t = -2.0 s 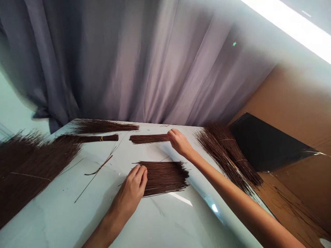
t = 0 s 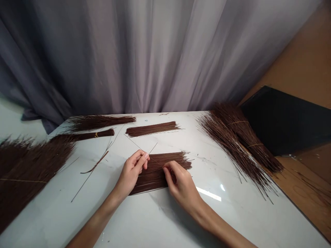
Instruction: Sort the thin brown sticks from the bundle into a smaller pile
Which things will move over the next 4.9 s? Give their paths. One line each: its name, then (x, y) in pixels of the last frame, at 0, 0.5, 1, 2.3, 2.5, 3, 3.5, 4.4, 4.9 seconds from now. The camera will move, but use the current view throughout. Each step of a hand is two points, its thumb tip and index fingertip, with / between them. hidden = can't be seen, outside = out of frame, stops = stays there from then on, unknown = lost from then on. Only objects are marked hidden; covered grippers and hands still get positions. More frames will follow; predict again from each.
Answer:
thin brown stick: (147, 156) (165, 180) (161, 176) (152, 165) (154, 169) (153, 169) (154, 171) (156, 173) (154, 167)
thin brown stick: (158, 163) (169, 167) (172, 170) (176, 167) hidden hidden hidden hidden hidden
left hand: (149, 153)/(149, 161) (167, 184)/(162, 194) (165, 176)/(160, 186) (162, 168)/(159, 177) (162, 175)/(158, 183) (163, 172)/(159, 180) (164, 175)/(158, 183) (163, 174)/(157, 184) (159, 169)/(159, 175)
right hand: (167, 169)/(165, 173) (174, 162)/(171, 168) (176, 169)/(174, 173) (182, 167)/(180, 170) (182, 165)/(180, 169) (182, 161)/(178, 163) (165, 170)/(153, 163) (181, 161)/(175, 163) (185, 158)/(177, 158)

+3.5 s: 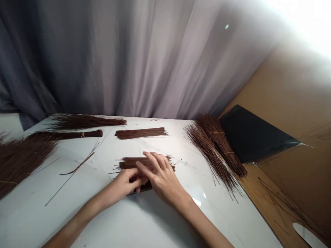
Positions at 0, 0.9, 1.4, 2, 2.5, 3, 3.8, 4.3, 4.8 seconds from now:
thin brown stick: (140, 174) (141, 175) (140, 170) (142, 166) (143, 169) (144, 168) (139, 165) (217, 152) (220, 154)
left hand: (149, 177)/(142, 185) (148, 176)/(142, 186) (145, 171)/(144, 177) (142, 170)/(141, 175) (145, 172)/(143, 178) (145, 172)/(143, 178) (138, 162)/(142, 163) (143, 175)/(145, 180) (143, 176)/(143, 181)
right hand: (150, 172)/(139, 165) (166, 165)/(160, 166) (169, 161)/(163, 161) (168, 161)/(167, 162) (169, 160)/(169, 162) (168, 159)/(169, 162) (142, 180)/(142, 179) (218, 150)/(216, 151) (222, 151)/(220, 154)

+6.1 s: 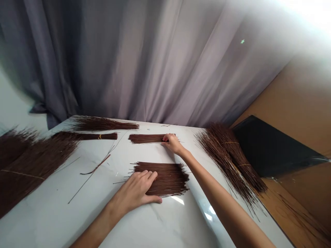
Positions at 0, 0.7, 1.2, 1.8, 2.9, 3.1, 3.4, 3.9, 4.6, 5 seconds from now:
thin brown stick: hidden hidden hidden (148, 168) (148, 169) (148, 169) (149, 169) (153, 171) (160, 192) (156, 171)
thin brown stick: hidden hidden hidden (157, 171) (157, 175) (157, 176) (156, 176) (162, 176) (170, 177) (169, 190)
left hand: (162, 200)/(156, 181) (161, 196)/(155, 183) (152, 173)/(152, 181) (152, 164)/(152, 173) (153, 163)/(151, 173) (153, 163)/(151, 172) (154, 164)/(151, 174) (159, 172)/(156, 181) (164, 196)/(157, 206) (161, 172)/(157, 184)
right hand: (162, 142)/(164, 141) (165, 142)/(163, 144) (182, 157)/(178, 155) (166, 178)/(165, 182) (163, 181)/(163, 187) (163, 180)/(163, 188) (163, 177)/(164, 185) (166, 187)/(167, 195) (178, 179)/(170, 182) (181, 201)/(175, 205)

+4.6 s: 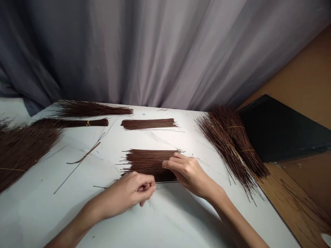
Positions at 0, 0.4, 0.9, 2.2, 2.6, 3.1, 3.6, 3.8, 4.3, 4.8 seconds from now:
thin brown stick: (151, 183) (147, 161) (147, 163) (152, 175) (150, 170) (150, 172) (151, 172) (153, 176) (155, 176) (149, 175)
thin brown stick: (163, 167) (163, 179) (168, 171) hidden hidden hidden hidden hidden hidden hidden
left hand: (155, 187)/(147, 198) (151, 163)/(147, 175) (154, 166)/(152, 173) (158, 178)/(152, 187) (156, 170)/(150, 181) (155, 171)/(148, 182) (156, 173)/(152, 186) (159, 176)/(157, 186) (159, 175)/(157, 184) (156, 167)/(156, 164)
right hand: (171, 168)/(163, 171) (175, 189)/(168, 193) (176, 172)/(170, 174) (159, 171)/(149, 161) (171, 164)/(165, 164) (172, 163)/(166, 165) (177, 164)/(171, 166) (179, 164)/(173, 167) (180, 164)/(173, 166) (192, 156)/(184, 162)

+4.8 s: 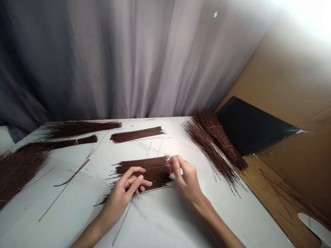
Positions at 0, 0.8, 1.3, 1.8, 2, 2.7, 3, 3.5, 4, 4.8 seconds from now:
left hand: (143, 174)/(144, 171) (145, 180)/(147, 182) (140, 180)/(143, 184) (137, 176)/(140, 180) (136, 178)/(144, 176) (136, 186)/(149, 176) (134, 179)/(143, 176) (134, 169)/(138, 172) (135, 168)/(137, 172) (135, 167)/(135, 174)
right hand: (174, 159)/(169, 166) (187, 152)/(184, 151) (215, 147)/(216, 148) (161, 142)/(160, 140) (155, 138)/(155, 134) (148, 145)/(148, 143) (155, 147)/(151, 150) (161, 154)/(158, 159) (147, 169)/(145, 172) (143, 171)/(141, 178)

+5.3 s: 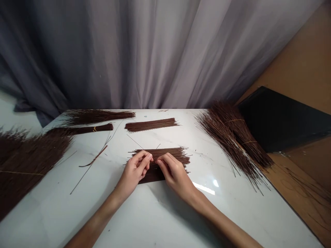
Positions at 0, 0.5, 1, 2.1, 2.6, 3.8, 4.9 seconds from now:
thin brown stick: (148, 158) (147, 156) (157, 167) (155, 162) (155, 162) (151, 170) (157, 172)
thin brown stick: (154, 159) (153, 158) (166, 169) (168, 173) (171, 165) hidden hidden
left hand: (153, 155)/(152, 163) (151, 153)/(151, 161) (162, 168)/(158, 180) (158, 163)/(155, 175) (157, 159)/(161, 169) (158, 170)/(154, 180) (162, 172)/(159, 180)
right hand: (160, 161)/(158, 167) (159, 161)/(158, 166) (173, 166)/(169, 171) (173, 171)/(167, 174) (175, 166)/(172, 169) (178, 164)/(174, 165) (173, 162)/(167, 162)

